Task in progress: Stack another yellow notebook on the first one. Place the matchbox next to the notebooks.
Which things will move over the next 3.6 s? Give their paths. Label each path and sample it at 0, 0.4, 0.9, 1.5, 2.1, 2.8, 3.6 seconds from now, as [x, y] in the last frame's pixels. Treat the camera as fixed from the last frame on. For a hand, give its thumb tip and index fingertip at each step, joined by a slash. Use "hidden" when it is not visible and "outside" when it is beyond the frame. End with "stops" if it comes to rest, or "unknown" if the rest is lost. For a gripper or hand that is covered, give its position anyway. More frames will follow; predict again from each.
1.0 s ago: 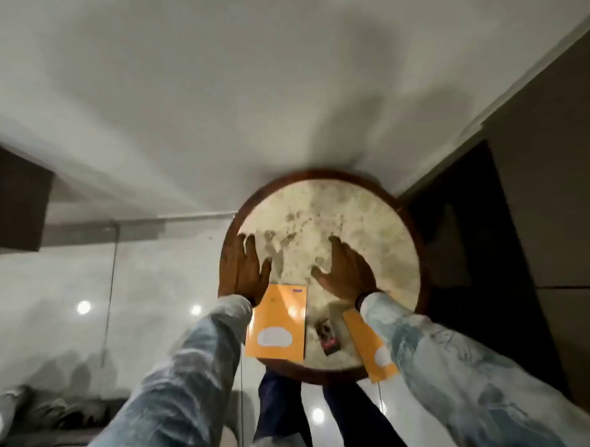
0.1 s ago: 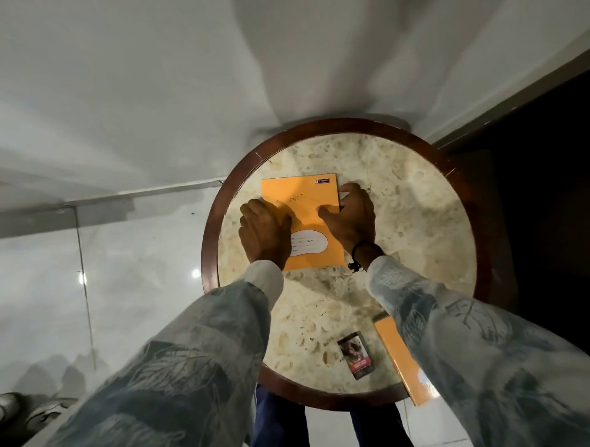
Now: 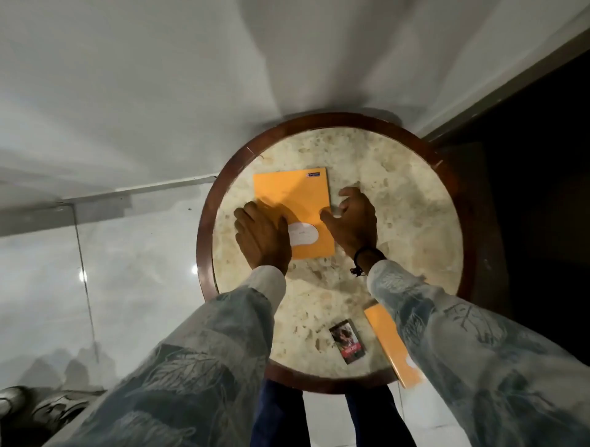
yellow notebook with white label: [294, 213] [296, 215] [296, 215] [302, 203] [309, 189] hidden hidden
yellow notebook with white label: [400, 342] [412, 331] [408, 304] [296, 214] [309, 197] [291, 202] [292, 199]
small black and red matchbox: [348, 341] [348, 341] [348, 341] [348, 341] [348, 341] [348, 341] [350, 284]
left hand: [282, 215]/[257, 210] [392, 319]/[367, 312] [397, 298]/[376, 297] [280, 209]/[256, 203] [281, 205]/[264, 193] [273, 204]/[247, 194] [315, 210]/[298, 181]
right hand: [323, 214]/[338, 199] [417, 327]/[443, 296] [419, 317]/[443, 303] [313, 225]/[333, 220] [332, 196]/[344, 180] [314, 196]/[322, 191] [346, 287]/[357, 261]

